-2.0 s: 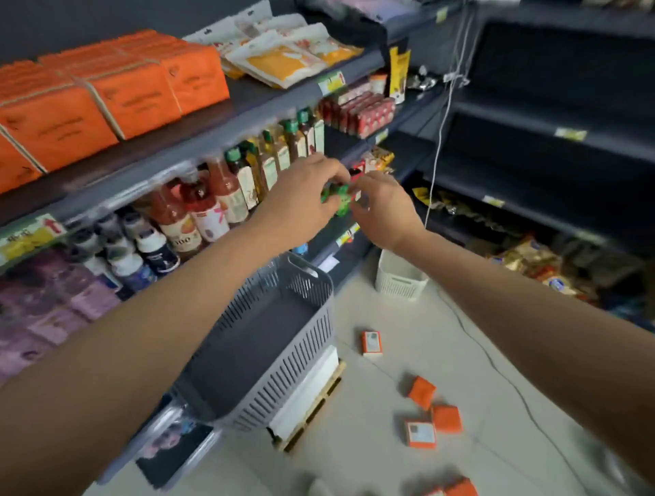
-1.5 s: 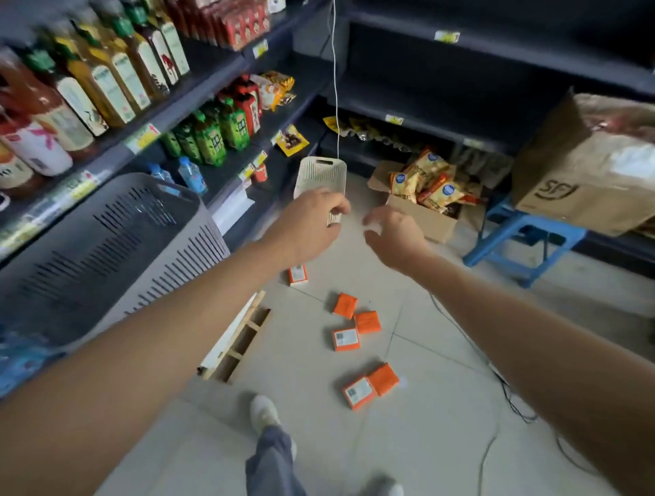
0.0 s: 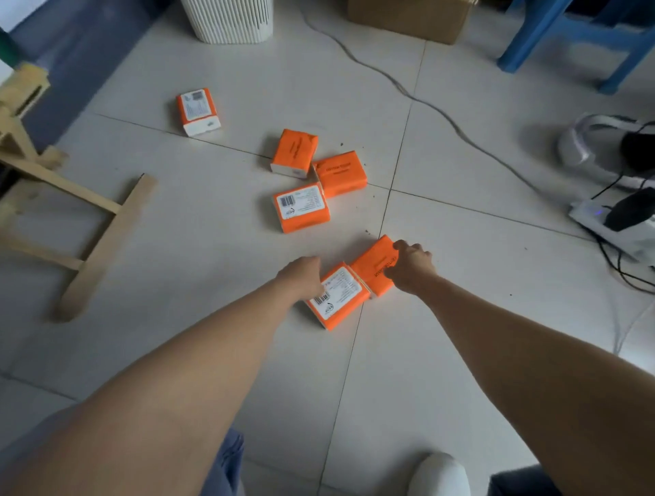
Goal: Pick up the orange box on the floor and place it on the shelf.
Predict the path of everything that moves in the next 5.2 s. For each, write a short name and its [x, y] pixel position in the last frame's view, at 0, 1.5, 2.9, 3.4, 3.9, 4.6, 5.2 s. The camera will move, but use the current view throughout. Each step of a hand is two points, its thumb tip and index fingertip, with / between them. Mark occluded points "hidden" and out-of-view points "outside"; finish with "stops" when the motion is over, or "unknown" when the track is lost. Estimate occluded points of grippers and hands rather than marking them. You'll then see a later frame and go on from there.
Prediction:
orange tissue pack: [338, 296] [320, 210] hidden hidden hidden hidden hidden
orange tissue pack: [377, 265] [379, 198] hidden hidden hidden hidden hidden
left hand: [321, 290]/[316, 273] [292, 211]/[315, 191] unknown
right hand: [390, 268]/[396, 245] [386, 210]/[404, 188] unknown

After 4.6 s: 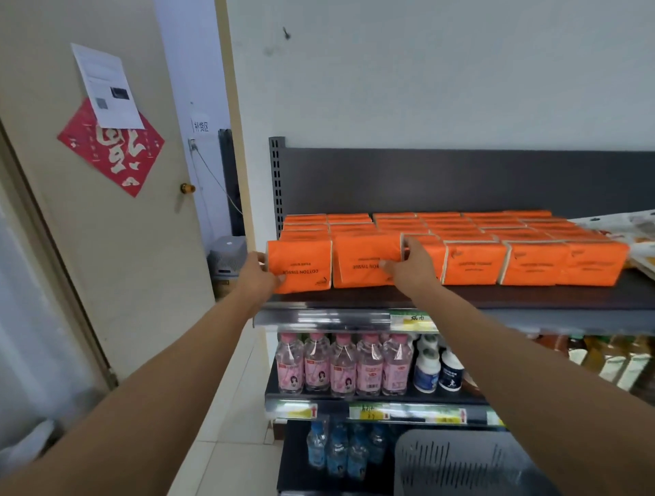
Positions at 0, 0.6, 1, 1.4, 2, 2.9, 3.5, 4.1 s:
orange tissue pack: [367, 260] [360, 271] stops
left hand: [284, 279]/[269, 263] [288, 288]/[273, 269] [290, 284]/[270, 265] [323, 248]/[318, 227] [653, 426]/outside outside outside outside
right hand: [380, 263]/[396, 253] [371, 273]/[387, 260] [370, 275]/[388, 262] [395, 263]/[405, 252] outside unknown

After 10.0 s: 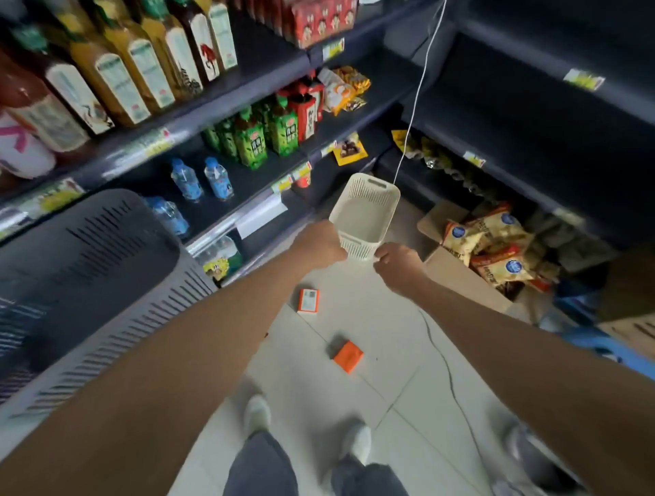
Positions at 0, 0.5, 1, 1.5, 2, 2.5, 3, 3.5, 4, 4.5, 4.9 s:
orange tissue pack: [308, 301] [308, 301] [308, 301] [310, 302] [310, 302] [322, 291] [325, 217] outside outside outside outside
orange tissue pack: [348, 356] [348, 356] [348, 356] [344, 353] [343, 353] [350, 313] [371, 231] outside outside outside outside
left hand: [342, 252]/[335, 249] [319, 324]/[314, 317] [315, 332]/[310, 325] [314, 323]/[320, 309] [311, 315]/[312, 307] [321, 298]/[315, 289] [318, 225]/[316, 215] outside unknown
right hand: [377, 262]/[371, 256] [359, 337]/[363, 331] [347, 351]/[353, 342] [347, 359]/[351, 338] [345, 358]/[350, 344] [358, 315]/[361, 306] [379, 234]/[388, 223] outside outside outside outside

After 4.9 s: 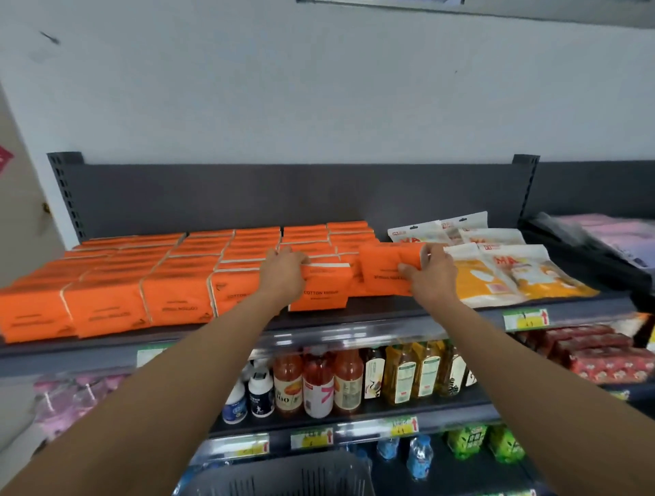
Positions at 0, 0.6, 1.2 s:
orange tissue pack: [391, 268] [368, 279] [369, 278]
left hand: [301, 273]/[307, 259] [290, 281]/[291, 258] [292, 279]/[291, 255]
right hand: [398, 262]/[418, 257] [372, 280]/[391, 263] [393, 280]/[405, 260]

